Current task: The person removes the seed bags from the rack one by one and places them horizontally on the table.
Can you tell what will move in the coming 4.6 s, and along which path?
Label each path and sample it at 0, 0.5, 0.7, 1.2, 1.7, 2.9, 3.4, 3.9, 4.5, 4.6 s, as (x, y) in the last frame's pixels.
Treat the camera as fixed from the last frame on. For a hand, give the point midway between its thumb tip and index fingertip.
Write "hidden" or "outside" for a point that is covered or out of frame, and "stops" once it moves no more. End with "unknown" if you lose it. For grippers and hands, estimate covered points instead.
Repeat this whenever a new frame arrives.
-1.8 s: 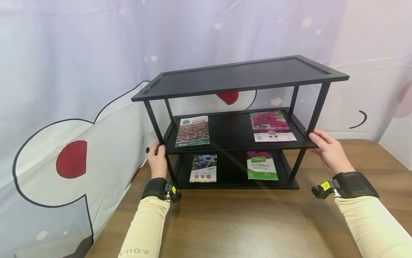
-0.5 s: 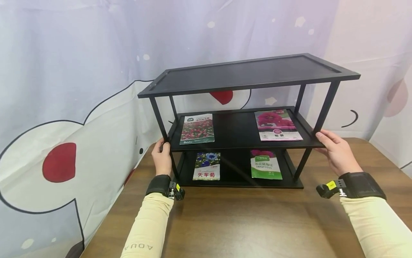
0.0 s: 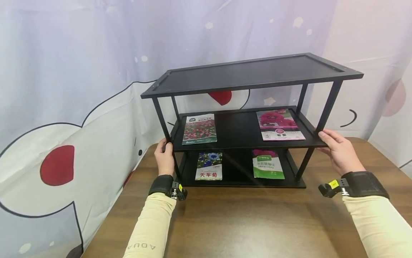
left hand: (170, 139) (171, 139) (170, 140) (170, 139) (170, 139) (171, 139) (171, 138) (165, 136) (159, 128) (165, 126)
right hand: (323, 133) (323, 133) (323, 133) (323, 133) (322, 133) (323, 132) (323, 133) (339, 127) (294, 113) (275, 112)

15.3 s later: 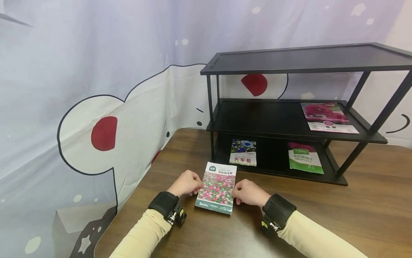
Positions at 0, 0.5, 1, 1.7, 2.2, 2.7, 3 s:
left hand: (203, 188) (201, 190) (200, 191) (199, 193) (199, 193) (219, 172) (250, 150)
right hand: (235, 198) (232, 200) (231, 200) (229, 202) (230, 202) (253, 180) (288, 160)

